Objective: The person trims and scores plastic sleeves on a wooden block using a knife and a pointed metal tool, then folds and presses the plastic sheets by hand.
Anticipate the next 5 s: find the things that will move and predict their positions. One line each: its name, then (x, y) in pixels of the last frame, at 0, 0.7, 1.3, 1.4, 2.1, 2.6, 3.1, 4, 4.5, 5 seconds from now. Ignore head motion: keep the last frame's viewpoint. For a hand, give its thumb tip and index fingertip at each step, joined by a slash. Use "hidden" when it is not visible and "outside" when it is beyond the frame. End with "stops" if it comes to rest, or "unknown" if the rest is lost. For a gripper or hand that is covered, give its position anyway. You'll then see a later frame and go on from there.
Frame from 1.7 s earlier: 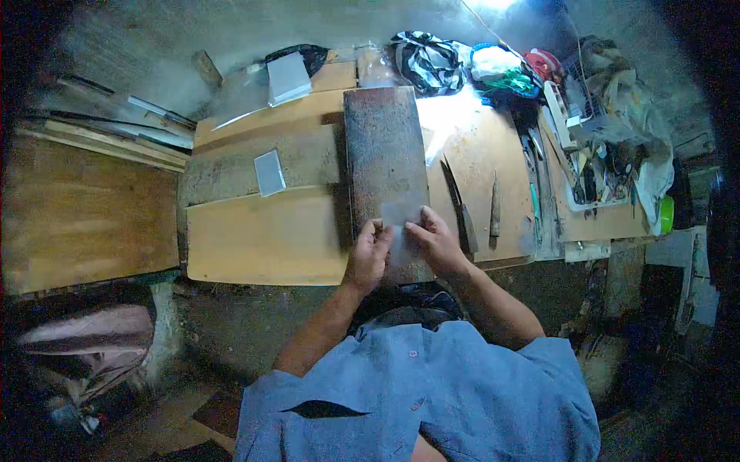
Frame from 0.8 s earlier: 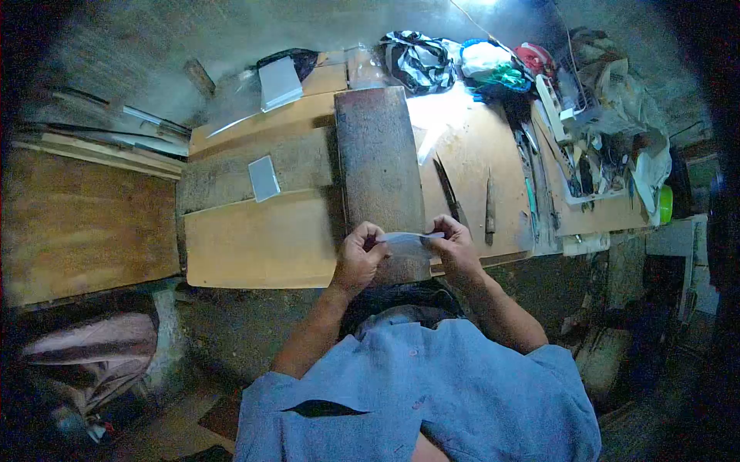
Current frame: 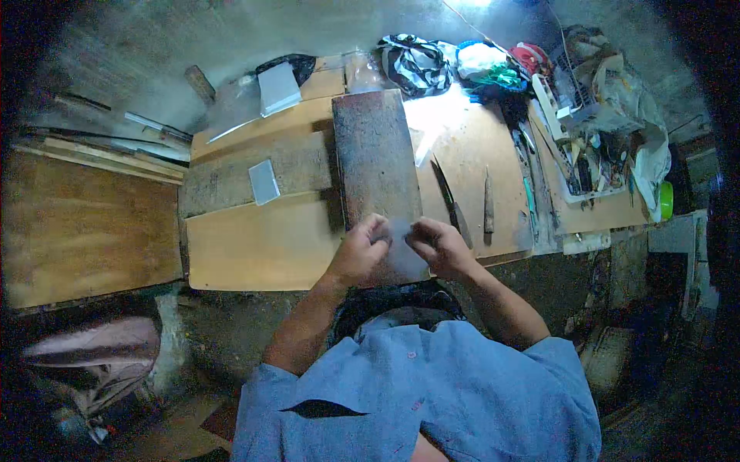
small stack of clear plastic sleeves: (402, 248) (400, 236) (392, 235) (395, 235) (395, 243) (395, 243) (399, 238) (397, 223) (399, 226) (393, 236)
left hand: (390, 239)/(391, 232) (390, 224)/(397, 220) (390, 220)/(410, 211) (391, 224)/(409, 214) (390, 239)/(409, 221) (389, 234)/(407, 219) (394, 228)/(409, 220) (390, 220)/(396, 217) (388, 217)/(394, 213) (389, 215)/(410, 209)
right hand: (410, 242)/(410, 235) (412, 226)/(409, 221) (407, 241)/(421, 202) (405, 254)/(411, 198) (402, 260)/(375, 214) (399, 267)/(377, 215) (410, 224)/(412, 214) (407, 216)/(404, 216) (408, 217)/(403, 216) (399, 235)/(399, 227)

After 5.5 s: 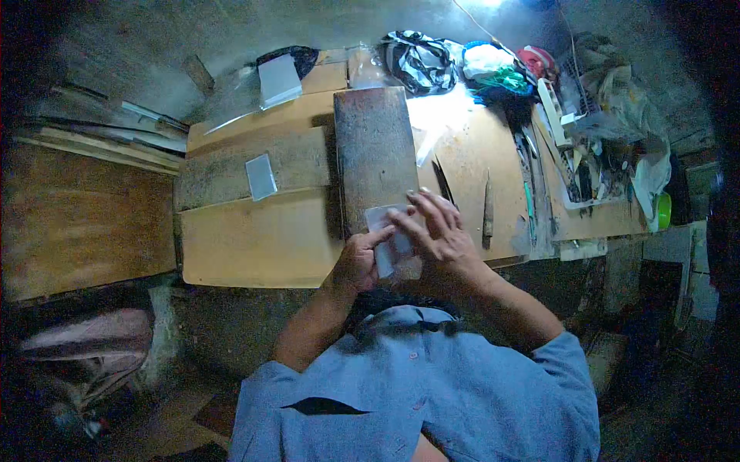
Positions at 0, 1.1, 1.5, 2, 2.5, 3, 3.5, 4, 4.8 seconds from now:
small stack of clear plastic sleeves: (390, 239) (392, 260) (395, 249) (398, 247) (402, 235) (404, 223) (401, 232) (398, 230) (396, 225)
left hand: (384, 220)/(404, 214) (390, 227)/(411, 216) (389, 231)/(411, 216) (396, 237)/(418, 219) (390, 231)/(402, 229) (391, 220)/(403, 219) (388, 221)/(401, 223) (384, 217)/(397, 222) (391, 220)/(388, 220)
right hand: (403, 268)/(403, 209) (396, 262)/(361, 227) (403, 262)/(380, 217) (420, 237)/(420, 189) (415, 221)/(417, 218) (416, 217)/(410, 213) (414, 210)/(412, 215) (410, 211)/(404, 213) (402, 230)/(405, 221)

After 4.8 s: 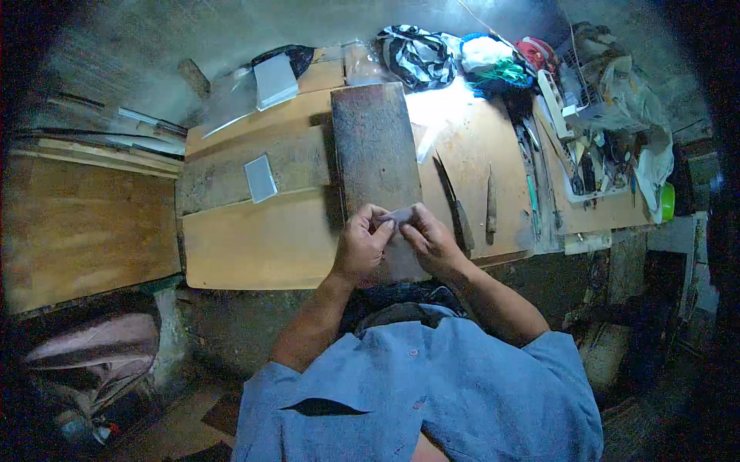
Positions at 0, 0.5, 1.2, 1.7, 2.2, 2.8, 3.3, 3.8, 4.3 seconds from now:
small stack of clear plastic sleeves: (397, 224) (405, 226) (403, 247) (401, 231) (398, 243) (398, 247) (398, 255) (409, 247) (411, 245)
left hand: (392, 220)/(389, 220) (385, 226)/(382, 225) (389, 236)/(391, 232) (391, 226)/(398, 225) (387, 227)/(400, 223) (387, 234)/(413, 228) (400, 251)/(416, 234) (398, 238)/(410, 236) (401, 234)/(411, 234)
right hand: (403, 229)/(406, 220) (423, 226)/(427, 220) (408, 229)/(409, 222) (407, 224)/(405, 217) (403, 230)/(402, 224) (408, 279)/(384, 225) (410, 257)/(379, 224) (419, 233)/(420, 232) (420, 225)/(419, 222)

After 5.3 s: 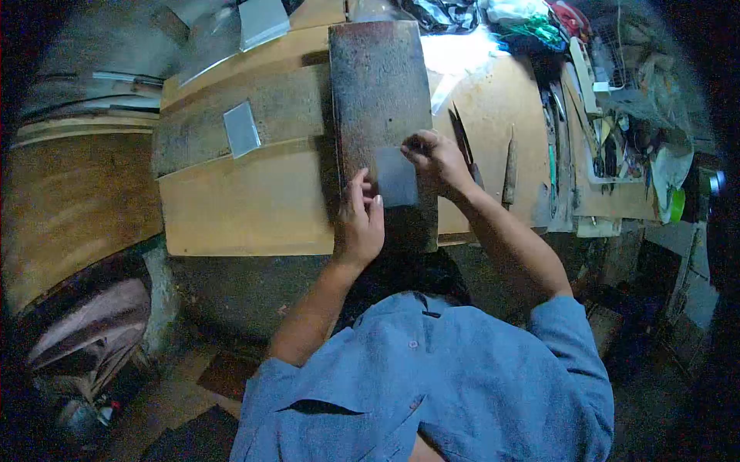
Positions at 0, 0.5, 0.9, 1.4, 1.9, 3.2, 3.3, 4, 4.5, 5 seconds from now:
small stack of clear plastic sleeves: (397, 176) (395, 171) (396, 171) (396, 171) (396, 171) (396, 171) (396, 171) (396, 171) (408, 169) (412, 169)
pointed awl with wooden handle: (510, 171) (510, 171) (510, 171) (510, 171) (515, 155) (444, 176) (443, 176) (440, 159) (437, 146) (437, 146)
left hand: (378, 196)/(370, 175) (396, 222)/(396, 194) (404, 222)/(401, 190) (417, 228)/(406, 181) (414, 226)/(400, 182) unknown
right hand: (408, 150)/(412, 147) (415, 148)/(410, 140) (414, 148)/(410, 139) (510, 168)/(525, 157) (493, 167)/(500, 160) (426, 194)/(436, 183) (427, 196)/(436, 184) (445, 178)/(459, 150) (431, 171)/(441, 151) (434, 172)/(440, 157)

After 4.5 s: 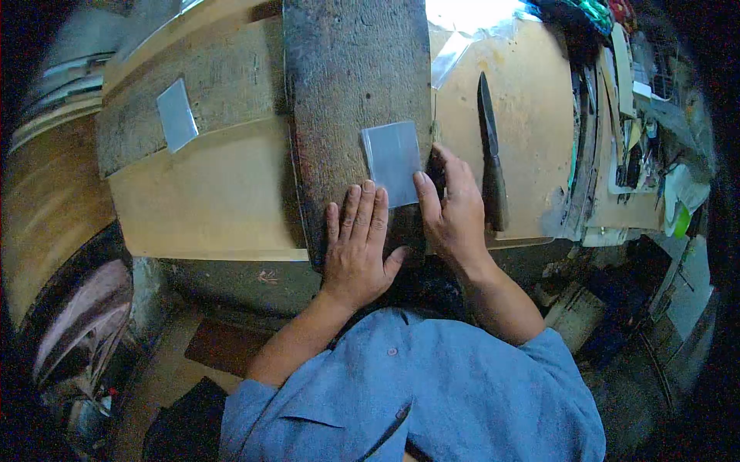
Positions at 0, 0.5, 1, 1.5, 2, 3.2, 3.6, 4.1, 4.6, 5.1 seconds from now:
pointed awl with wooden handle: (436, 141) (436, 141) (436, 141) (436, 141) (436, 141) (441, 156) (447, 146) (412, 170) (407, 162) (406, 161)
right hand: (424, 176)/(441, 147) (428, 177)/(439, 155) (430, 190)/(438, 174) (431, 188)/(437, 176) (430, 187)/(438, 177) (435, 174)/(445, 142) (447, 166)/(461, 137) (432, 214)/(417, 167) (430, 205)/(413, 158) (428, 202)/(412, 164)

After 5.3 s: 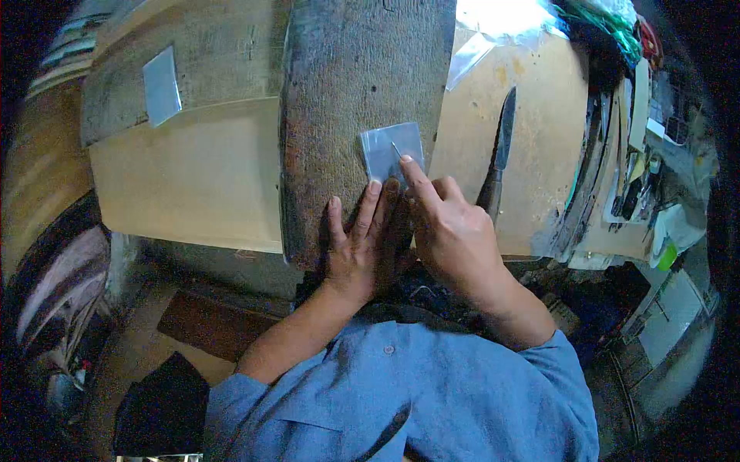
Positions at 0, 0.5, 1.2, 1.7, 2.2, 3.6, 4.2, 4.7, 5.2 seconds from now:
small stack of clear plastic sleeves: (394, 165) (394, 163) (393, 167) (388, 179) (362, 173) (197, 185) (163, 103) (162, 92) (162, 92)
pointed awl with wooden handle: (408, 166) (401, 156) (406, 146) (412, 163) (381, 243) (394, 326) (404, 300) (414, 288) (531, 220)
left hand: (412, 247)/(403, 197) (416, 254)/(404, 195) (415, 262)/(401, 204) (408, 266)/(381, 205) (366, 194)/(371, 171) (179, 172)/(192, 157) (142, 94)/(151, 90) (130, 97)/(109, 89) (331, 286)/(315, 229)
right hand: (423, 216)/(414, 160) (441, 199)/(410, 151) (422, 183)/(429, 181) (410, 182)/(407, 166) (385, 266)/(372, 226) (394, 344)/(387, 312) (405, 315)/(405, 286) (412, 306)/(410, 278) (518, 227)/(542, 201)

